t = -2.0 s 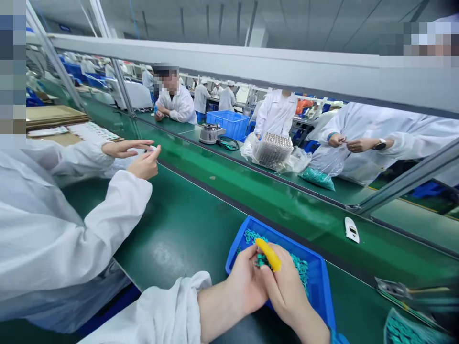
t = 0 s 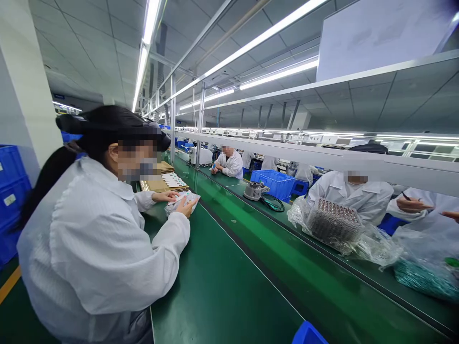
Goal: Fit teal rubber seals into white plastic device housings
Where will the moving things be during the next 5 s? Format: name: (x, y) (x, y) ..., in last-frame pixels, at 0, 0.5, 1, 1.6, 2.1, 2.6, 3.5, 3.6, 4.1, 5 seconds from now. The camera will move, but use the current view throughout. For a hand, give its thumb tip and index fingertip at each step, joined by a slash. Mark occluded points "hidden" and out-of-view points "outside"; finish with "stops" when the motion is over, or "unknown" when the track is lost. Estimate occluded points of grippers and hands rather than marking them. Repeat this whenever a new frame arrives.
white plastic housing: (419, 333) (419, 333) (419, 333) (419, 333) (356, 298) (320, 281) (280, 331) (278, 338) outside outside
small bunch of teal seals: hidden hidden outside outside (281, 285) (276, 278) (261, 308) (259, 315) outside outside

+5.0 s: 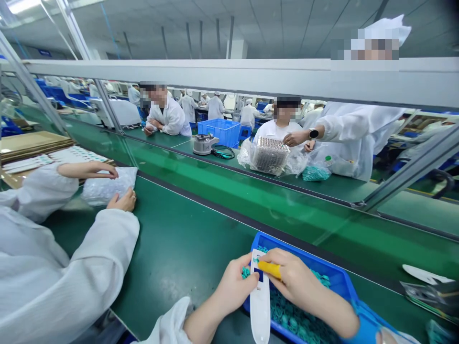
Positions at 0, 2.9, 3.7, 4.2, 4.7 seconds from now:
white plastic housing: (260, 296) (204, 253) hidden hidden hidden
white plastic housing: (426, 275) (301, 225) (236, 286) (233, 287) (246, 295)
small bunch of teal seals: (246, 272) (261, 279) (215, 297) (214, 298) (228, 305)
left hand: (258, 277)/(270, 265) (270, 261)/(264, 268) (236, 292)/(238, 295) (233, 292)/(235, 296) (246, 305)/(252, 302)
right hand: (265, 270)/(257, 270) (312, 230)/(306, 222) (252, 276)/(253, 274) (257, 279)/(253, 280) (264, 257)/(260, 254)

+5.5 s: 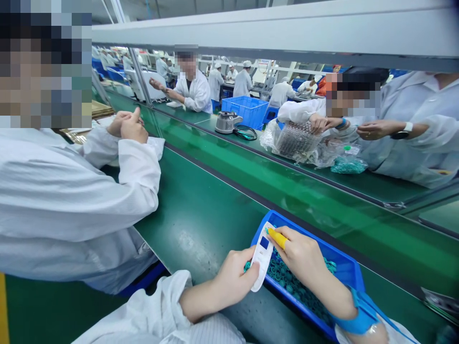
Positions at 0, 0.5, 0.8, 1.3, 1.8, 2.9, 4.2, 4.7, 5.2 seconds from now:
white plastic housing: (262, 256) (266, 258) (271, 270) (271, 273) (274, 269) (270, 264) (257, 255) (195, 205) (194, 198)
small bunch of teal seals: (247, 266) (250, 266) (253, 272) (250, 271) (253, 273) (247, 278) (238, 280) (237, 248) (236, 225)
teal rubber seal: (267, 231) (273, 235) (282, 248) (284, 254) (283, 246) (276, 239) (269, 238) (198, 195) (195, 191)
left hand: (259, 263)/(269, 266) (262, 264)/(271, 270) (263, 278)/(271, 288) (263, 283)/(272, 288) (268, 278)/(275, 286) (263, 271)/(275, 265) (250, 271)/(260, 246) (195, 207)/(196, 209) (236, 203)/(241, 207)
right hand: (272, 236)/(273, 236) (277, 240)/(276, 238) (286, 252)/(282, 253) (289, 258)/(286, 260) (285, 247)/(282, 245) (274, 237)/(269, 251) (259, 232)/(253, 238) unknown

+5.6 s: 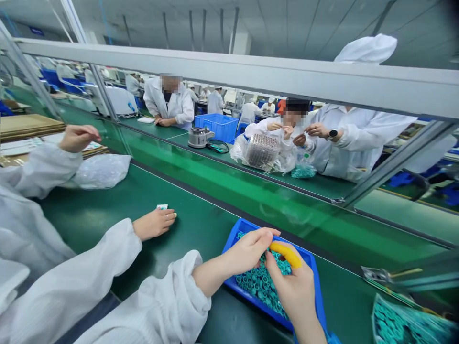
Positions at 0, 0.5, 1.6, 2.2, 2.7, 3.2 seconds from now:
small bunch of teal seals: (220, 243) (253, 254) (257, 252) (253, 253) (253, 267) (250, 254)
teal rubber seal: hidden (278, 258) (276, 257) (269, 262) (263, 266) (284, 260)
left hand: (271, 233)/(279, 236) (278, 256)/(276, 264) (277, 248)/(284, 252) (259, 224)/(265, 221) (267, 236)/(277, 237) (263, 231)/(275, 238)
right hand: (270, 253)/(267, 250) (285, 273)/(286, 263) (280, 251)/(281, 271) (280, 248)/(279, 242) (270, 260)/(272, 246) (288, 257)/(285, 262)

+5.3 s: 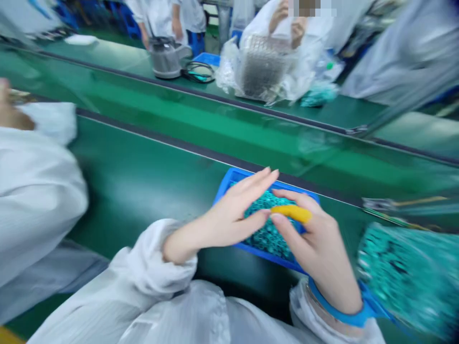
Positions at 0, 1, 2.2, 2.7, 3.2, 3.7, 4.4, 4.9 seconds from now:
handful of teal seals: hidden (410, 254) (288, 226) (298, 223) (301, 227) (294, 223) (295, 221) (302, 216)
left hand: (272, 214)/(282, 176) (285, 248)/(297, 223) (263, 194)/(253, 199) (279, 219)/(291, 212) (295, 245)/(296, 231) (275, 216)/(271, 221) (281, 224)/(284, 221) (271, 210)/(271, 216)
right hand: (276, 217)/(273, 216) (445, 244)/(395, 239) (296, 207)/(286, 198) (312, 201)/(298, 188) (318, 203)/(296, 189) (312, 198)/(292, 189) (307, 198)/(291, 189) (317, 196)/(291, 184)

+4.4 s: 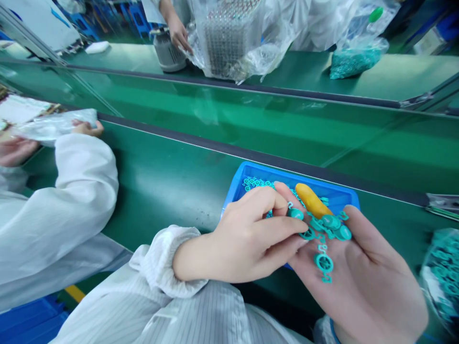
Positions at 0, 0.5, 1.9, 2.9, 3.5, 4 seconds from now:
handful of teal seals: (323, 234) (334, 226) (312, 217) (320, 213) (315, 214) (295, 231)
left hand: (303, 238)/(307, 233) (288, 218)/(287, 226) (307, 237)/(305, 238) (308, 231)/(305, 218) (277, 195)/(262, 215) (292, 208)/(289, 215)
right hand: (341, 201)/(317, 190) (357, 198)/(317, 182) (345, 197)/(299, 183) (359, 197)/(311, 180) (351, 204)/(304, 184) (319, 201)/(294, 187)

